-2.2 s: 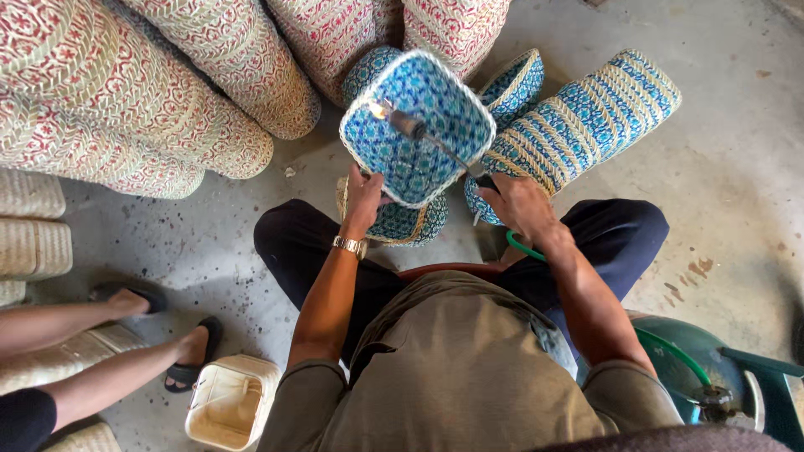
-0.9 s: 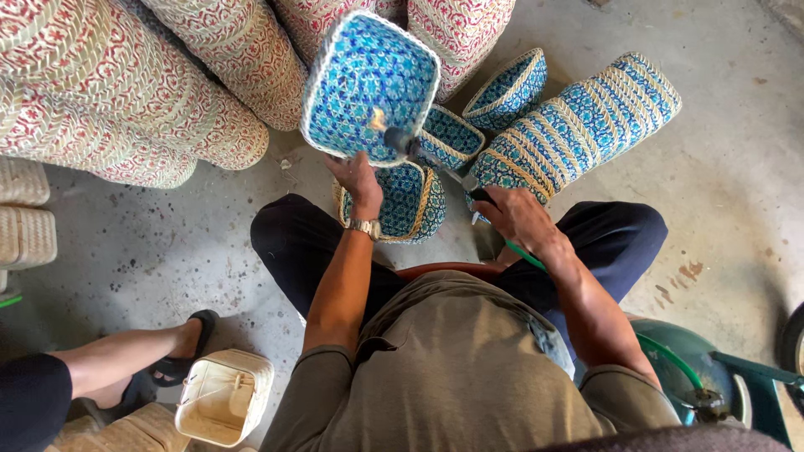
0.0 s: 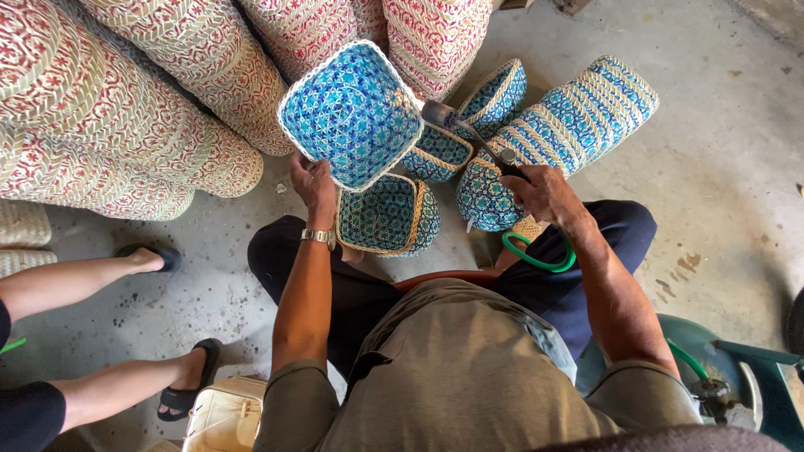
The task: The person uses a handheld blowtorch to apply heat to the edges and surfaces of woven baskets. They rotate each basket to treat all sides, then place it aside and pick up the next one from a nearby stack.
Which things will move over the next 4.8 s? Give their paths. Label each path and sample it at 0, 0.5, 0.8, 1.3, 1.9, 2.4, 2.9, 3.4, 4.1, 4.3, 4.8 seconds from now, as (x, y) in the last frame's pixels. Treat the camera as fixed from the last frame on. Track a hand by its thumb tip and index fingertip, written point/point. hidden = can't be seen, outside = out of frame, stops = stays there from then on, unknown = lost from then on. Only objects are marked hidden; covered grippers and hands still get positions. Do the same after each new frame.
blowtorch with green hose: (486, 147) (486, 138) (458, 140) (477, 141) (495, 151) (488, 144) (476, 154) (462, 131) (498, 125) (499, 122) (483, 146)
blue patterned woven basket: (350, 116) (369, 133) (396, 139) (389, 141) (364, 126) (334, 126) (347, 129) (356, 140) (331, 133) (326, 124) (315, 99)
left hand: (323, 160)/(308, 145) (332, 157)/(326, 149) (352, 153)/(351, 153) (343, 136)/(337, 123) (323, 106)/(319, 84) (338, 94)/(316, 73) (348, 136)/(347, 114) (310, 134)/(319, 149) (257, 141)/(273, 126) (255, 147)/(272, 127) (261, 146)/(282, 125)
right hand: (504, 179)/(510, 191) (504, 172)/(511, 190) (479, 171)/(489, 181) (494, 172)/(499, 185) (515, 183)/(519, 205) (512, 181)/(519, 202) (498, 186)/(511, 205) (493, 155)/(495, 167) (528, 150)/(539, 171) (531, 150)/(536, 169) (512, 179)/(513, 193)

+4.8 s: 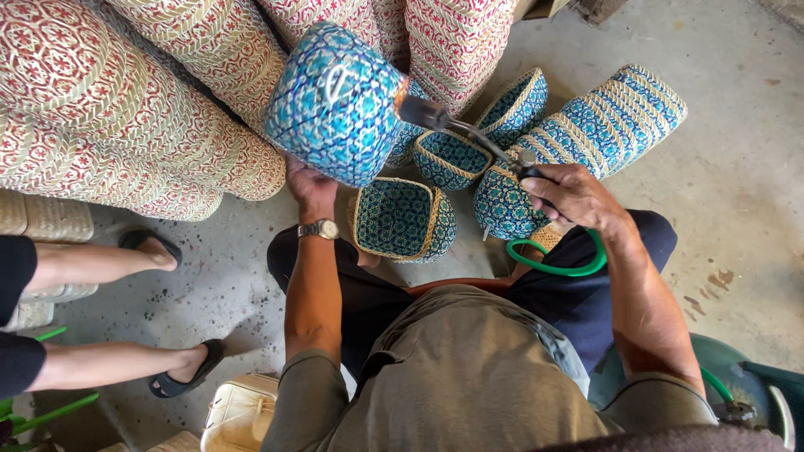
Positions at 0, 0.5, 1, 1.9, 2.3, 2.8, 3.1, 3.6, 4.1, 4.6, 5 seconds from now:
blowtorch with green hose: (499, 152) (496, 165) (504, 135) (489, 95) (459, 133) (489, 144) (477, 142) (426, 119) (502, 78) (493, 81) (523, 110)
blue patterned woven basket: (334, 104) (336, 98) (335, 113) (367, 129) (348, 125) (339, 117) (309, 112) (352, 109) (407, 111) (435, 171) (405, 124)
left hand: (282, 149)/(302, 129) (280, 143)/(301, 122) (275, 131)/(285, 117) (317, 139)/(330, 143) (314, 132)/(325, 119) (306, 129)/(310, 118) (340, 147)/(340, 136) (379, 180)/(386, 164) (452, 195)/(452, 170) (372, 160)/(371, 147) (376, 178)/(344, 151)
right hand: (527, 185)/(528, 199) (522, 187)/(532, 204) (530, 163)/(536, 180) (518, 120)/(530, 140) (497, 157)/(501, 164) (524, 167)/(536, 185) (509, 167)/(513, 169) (452, 149)/(460, 140) (479, 134)/(507, 134) (499, 131)/(524, 123) (506, 157)/(512, 155)

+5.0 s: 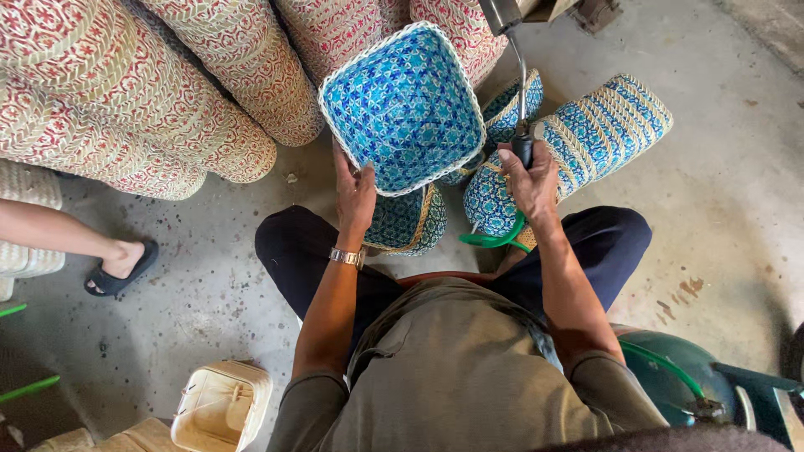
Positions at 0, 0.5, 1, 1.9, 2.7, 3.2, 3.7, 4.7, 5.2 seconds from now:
blowtorch with green hose: (523, 103) (513, 82) (447, 147) (511, 116) (484, 137) (451, 155) (533, 103) (682, 124) (684, 88)
blue patterned woven basket: (402, 109) (404, 111) (386, 103) (386, 115) (359, 106) (408, 135) (409, 122) (379, 132) (351, 79)
left hand: (369, 164)/(337, 134) (377, 176)/(358, 144) (363, 165)/(332, 138) (361, 166)/(345, 146) (342, 163)/(313, 143) (361, 158)/(354, 142) (395, 185)/(368, 164) (342, 139)/(352, 155) (292, 80)/(312, 70)
right hand: (502, 150)/(508, 148) (484, 130)/(493, 126) (465, 181)/(478, 175) (507, 164)/(517, 171) (498, 185)/(512, 190) (476, 190)/(488, 185) (503, 145)/(510, 156) (662, 139)/(642, 156) (672, 106)/(647, 116)

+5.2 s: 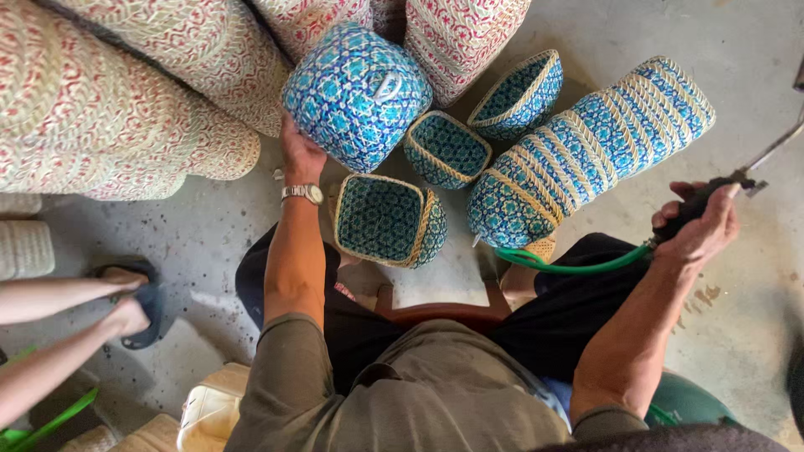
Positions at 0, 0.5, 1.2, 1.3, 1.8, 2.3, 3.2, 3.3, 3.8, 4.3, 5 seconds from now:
blowtorch with green hose: (754, 167) (742, 140) (720, 140) (722, 139) (725, 130) (688, 148) (535, 229) (534, 231) (510, 236) (524, 231) (517, 227)
blue patterned woven basket: (353, 98) outside outside (410, 200) stops
blue patterned woven basket: (447, 151) (447, 151) (447, 151) (447, 151) (426, 164) (413, 181) (340, 121) (336, 114) (333, 84) (329, 100) (344, 107)
left hand: (284, 112)/(306, 97) (396, 111)/(360, 70) (396, 82)/(373, 55) (419, 121)/(401, 96) (444, 183)/(442, 180) (387, 190)/(391, 188) (229, 175)/(255, 138) (230, 177)/(252, 138) (262, 164)/(292, 133) (216, 152)/(247, 124) (258, 146)/(285, 139)
right hand: (736, 188)/(700, 190) (718, 175)/(687, 184) (696, 170)/(673, 181) (695, 169)/(673, 180) (685, 165)/(671, 174) (681, 177)/(649, 188) (561, 275)/(560, 295) (558, 279)/(560, 298) (535, 287)/(543, 302) (558, 273)/(559, 292) (543, 275)/(546, 287)

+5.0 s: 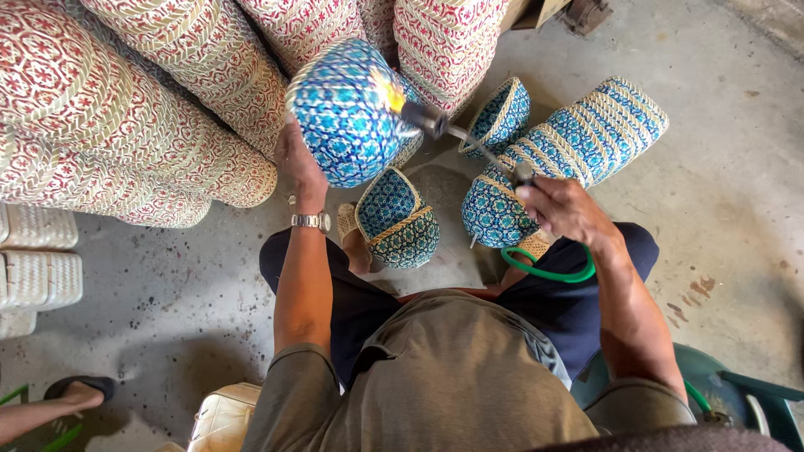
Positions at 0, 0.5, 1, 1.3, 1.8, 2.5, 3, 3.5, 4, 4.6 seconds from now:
blowtorch with green hose: (495, 161) (485, 133) (490, 174) (505, 165) (502, 147) (496, 117) (448, 86) (497, 113) (497, 100) (528, 102)
blue patterned woven basket: (348, 113) (379, 132) (338, 111) (338, 110) (352, 124) (326, 94) (369, 102) (349, 95) (378, 119) (453, 191)
left hand: (288, 119)/(307, 118) (337, 137)/(353, 141) (290, 135)/(301, 126) (276, 135)/(290, 126) (298, 119)/(307, 124) (360, 154)/(363, 156) (389, 176)/(396, 171) (378, 169)/(383, 161) (418, 187)/(419, 177) (405, 154)/(380, 128)
right hand: (521, 195)/(526, 209) (511, 172)/(520, 182) (518, 204)/(527, 221) (531, 193)/(541, 217) (531, 166)/(540, 189) (514, 145)/(532, 162) (472, 114)/(488, 130) (512, 150)/(522, 155) (472, 150)/(498, 155) (521, 161)/(538, 153)

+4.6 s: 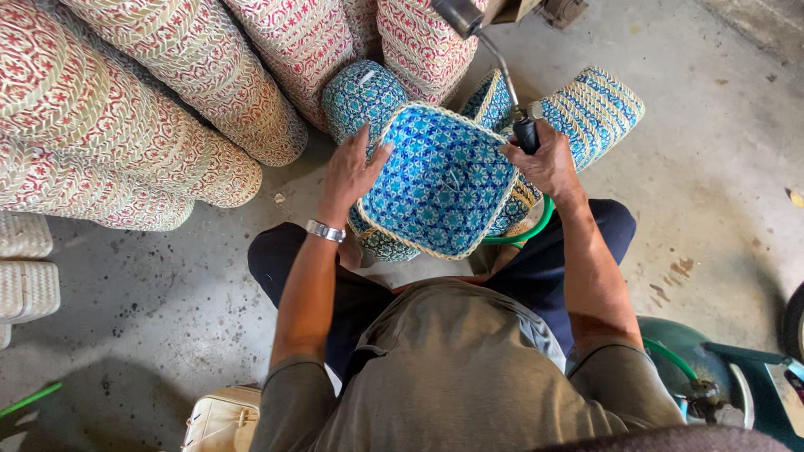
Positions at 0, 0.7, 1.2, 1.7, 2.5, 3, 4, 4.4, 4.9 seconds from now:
blowtorch with green hose: (511, 90) (441, 155) (443, 161) (437, 146) (444, 174) (435, 159) (479, 138) (473, 120) (435, 135)
blue patterned woven basket: (438, 180) (400, 128) (378, 113) (362, 98) (329, 95) (343, 103) (352, 113) (378, 138) (399, 134)
left hand: (390, 143)/(364, 117) (362, 166)/(367, 158) (360, 169)/(354, 160) (354, 164)/(338, 151) (334, 159)/(315, 153) (347, 162)/(330, 156) (320, 150)/(311, 146) (336, 154)/(339, 158) (355, 147)/(359, 154)
right hand: (505, 150)/(521, 142) (457, 193)/(471, 192) (459, 189)/(470, 181) (452, 181)/(463, 177) (469, 209)/(481, 204) (453, 188)/(464, 182) (499, 170)/(511, 191) (490, 153)/(497, 168) (460, 170)/(469, 168)

